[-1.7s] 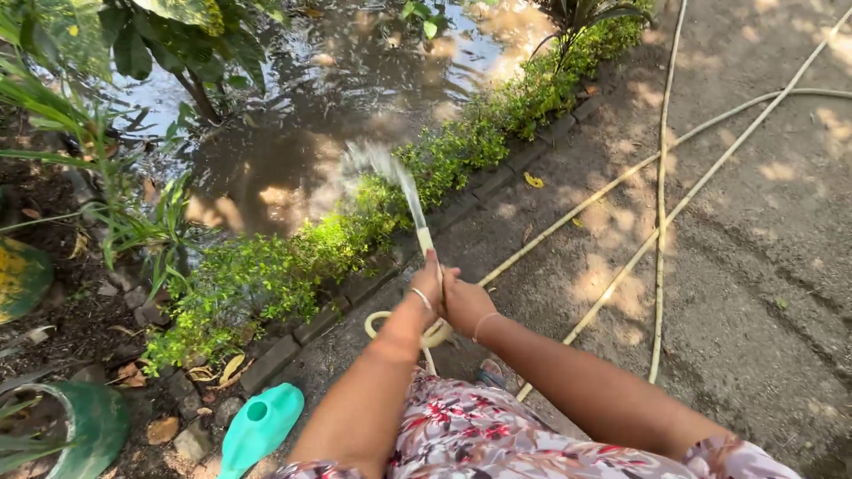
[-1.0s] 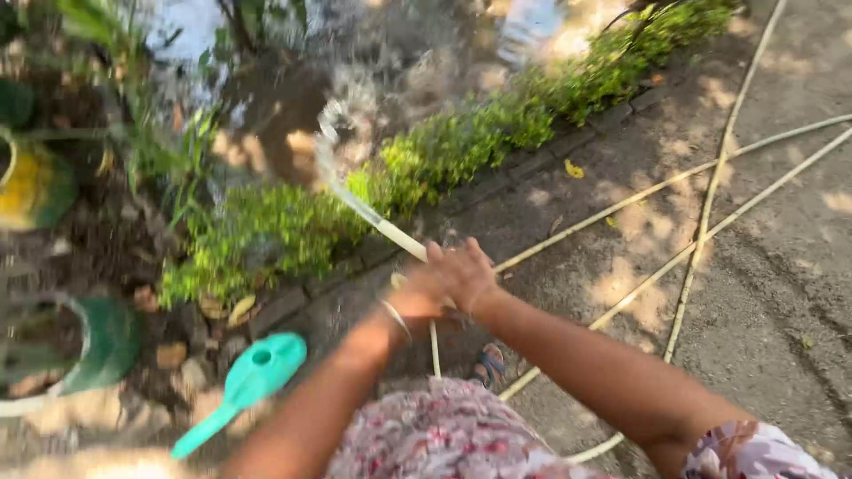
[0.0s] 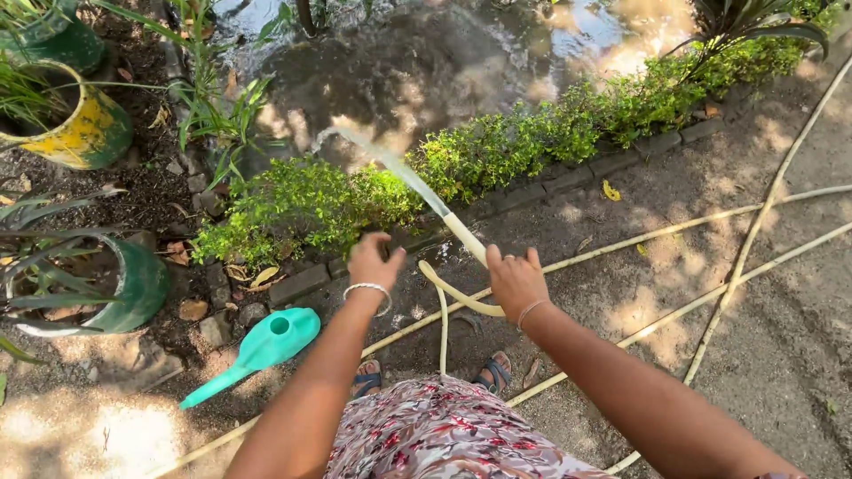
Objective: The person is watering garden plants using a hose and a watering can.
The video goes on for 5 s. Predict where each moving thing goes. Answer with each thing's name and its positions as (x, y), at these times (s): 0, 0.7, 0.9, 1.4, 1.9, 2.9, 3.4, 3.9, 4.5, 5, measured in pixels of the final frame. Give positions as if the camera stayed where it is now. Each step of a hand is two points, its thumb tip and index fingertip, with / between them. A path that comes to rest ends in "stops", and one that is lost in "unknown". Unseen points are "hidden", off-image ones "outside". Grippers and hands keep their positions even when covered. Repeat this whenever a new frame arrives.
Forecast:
pale yellow garden hose: (477, 249) (480, 244) (480, 241) (484, 231) (445, 264) (417, 266) (407, 266) stops
left hand: (398, 247)/(380, 234) (427, 283)/(420, 264) (447, 290)/(443, 273) (493, 292)/(484, 272) (450, 283)/(441, 288) (418, 286)/(411, 289) (404, 291)/(396, 286) (400, 295)/(395, 289) (402, 302)/(398, 298) (385, 308)/(384, 318)
right hand: (501, 266)/(498, 262) (504, 269)/(500, 262) (498, 271)/(498, 252) (481, 262)/(497, 242) (492, 237)/(498, 235) (469, 227)/(465, 191) (444, 229)/(432, 210) (460, 249)/(476, 217) (408, 256)/(405, 262) (407, 266)/(397, 278)

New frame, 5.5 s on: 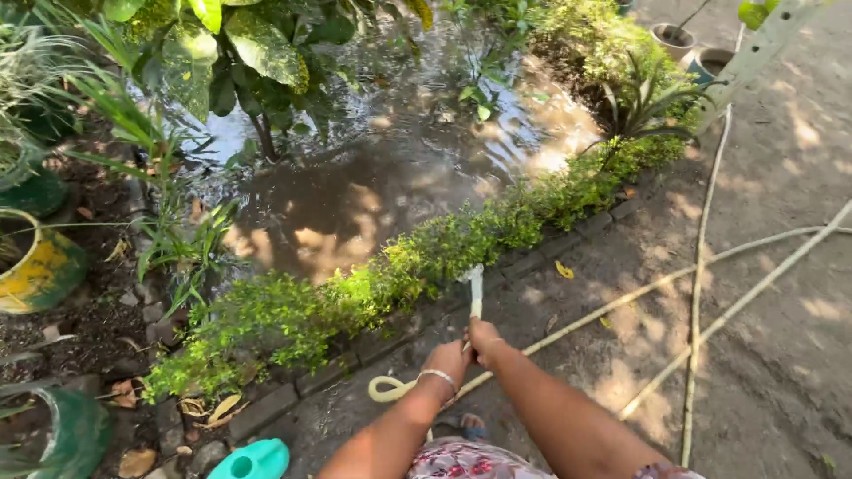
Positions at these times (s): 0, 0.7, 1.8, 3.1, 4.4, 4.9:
pale yellow garden hose: (475, 311) (539, 270) (526, 285) (551, 283) (473, 312) (452, 318)
left hand: (473, 346)/(467, 352) (536, 294)/(528, 300) (523, 323)/(516, 325) (548, 324)/(542, 323) (466, 345)/(456, 353) (446, 354)/(437, 362)
right hand: (474, 316)/(465, 332) (533, 267)/(526, 284) (520, 287)/(515, 303) (543, 284)/(537, 300) (466, 308)/(460, 323) (445, 312)/(440, 329)

